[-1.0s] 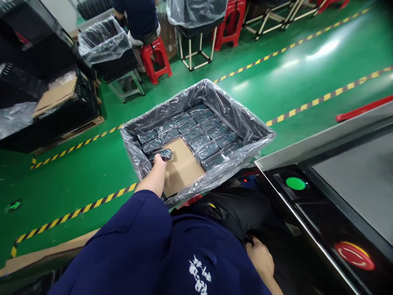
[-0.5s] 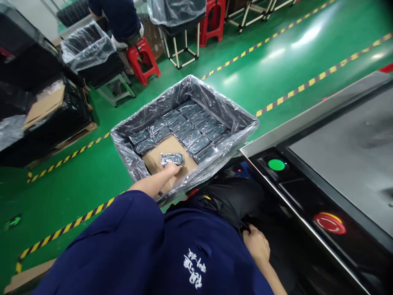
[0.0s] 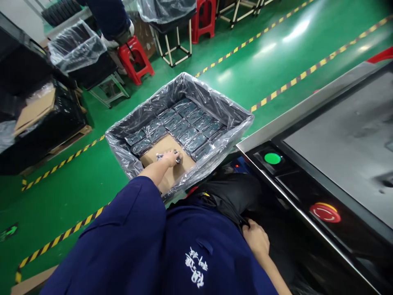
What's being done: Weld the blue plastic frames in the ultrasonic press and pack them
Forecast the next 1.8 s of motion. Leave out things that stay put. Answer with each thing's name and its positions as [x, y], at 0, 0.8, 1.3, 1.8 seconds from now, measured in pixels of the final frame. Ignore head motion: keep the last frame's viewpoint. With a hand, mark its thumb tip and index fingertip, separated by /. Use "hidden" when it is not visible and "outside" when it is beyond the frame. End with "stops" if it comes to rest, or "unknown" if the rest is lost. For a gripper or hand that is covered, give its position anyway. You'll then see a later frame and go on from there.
blue plastic frame: [170, 157] [173, 163] stops

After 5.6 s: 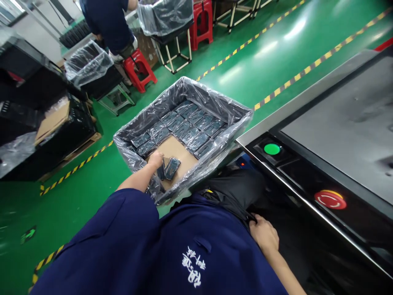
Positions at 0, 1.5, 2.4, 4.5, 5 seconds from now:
crumpled clear plastic bags: hidden hidden [237, 191] hidden [260, 234]
right hand: [254, 220]/[251, 214] [255, 221]/[253, 216] [225, 209]/[243, 176] unknown

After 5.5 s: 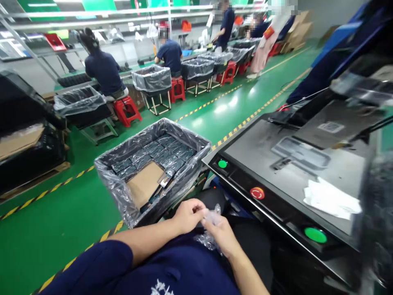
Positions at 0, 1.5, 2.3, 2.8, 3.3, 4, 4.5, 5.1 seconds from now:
crumpled clear plastic bags: [210, 228] [178, 173] [178, 168] stops
blue slotted plastic frame: [165, 180] [168, 180] [173, 181] [167, 185] [162, 189] stops
blue plastic frame: hidden hidden hidden hidden [128, 171] [132, 173] [135, 174] [138, 179]
left hand: [206, 211]/[205, 213] [165, 185]/[163, 178] [170, 187]/[167, 180] unknown
right hand: [201, 217]/[202, 221] [184, 171]/[181, 172] [182, 169]/[182, 169] stops

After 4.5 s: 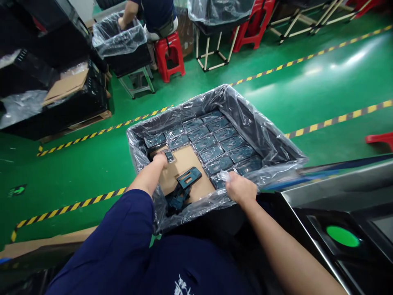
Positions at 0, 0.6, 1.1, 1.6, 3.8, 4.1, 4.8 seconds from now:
blue plastic frame: [166, 157] [168, 163] [175, 172] [176, 171] [174, 182] hidden hidden
left hand: [169, 167]/[168, 153] [172, 167]/[167, 159] [178, 176]/[176, 162] [183, 177]/[180, 167] [181, 166]/[181, 167] unknown

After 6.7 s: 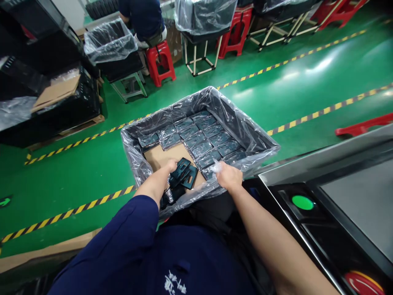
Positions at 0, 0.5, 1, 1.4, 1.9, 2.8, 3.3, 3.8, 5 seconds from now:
crumpled clear plastic bags: [216, 167] [215, 167] [216, 167] [216, 167] [214, 168] [210, 169] [210, 169] [209, 169] [195, 174]
blue plastic frame: [170, 141] [170, 141] [170, 141] [170, 141] [170, 141] [171, 140] [171, 142] [171, 144] [184, 180]
right hand: [220, 171]/[219, 169] [219, 171]/[219, 169] [219, 171]/[219, 168] [219, 170]/[218, 169] [210, 171]/[213, 167] [214, 171]/[214, 171] [213, 171]/[214, 172] [213, 171]/[213, 171] [197, 176]/[193, 170]

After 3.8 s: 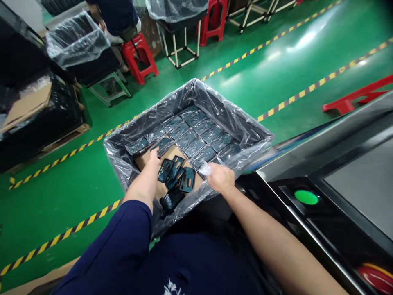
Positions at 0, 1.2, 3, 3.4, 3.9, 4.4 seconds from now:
crumpled clear plastic bags: [204, 170] [189, 180] [178, 193] [181, 187] [192, 187] [197, 190]
blue plastic frame: [162, 147] [179, 188] hidden hidden hidden hidden
left hand: [159, 146]/[161, 149] [179, 189]/[181, 189] [161, 174]/[160, 173] [163, 178]/[163, 170] [187, 195]/[187, 182] [182, 170]/[198, 180]
right hand: [208, 172]/[209, 172] [191, 182]/[187, 175] [178, 191]/[175, 191] [178, 189]/[173, 185] [188, 170]/[189, 164] [194, 184]/[191, 173]

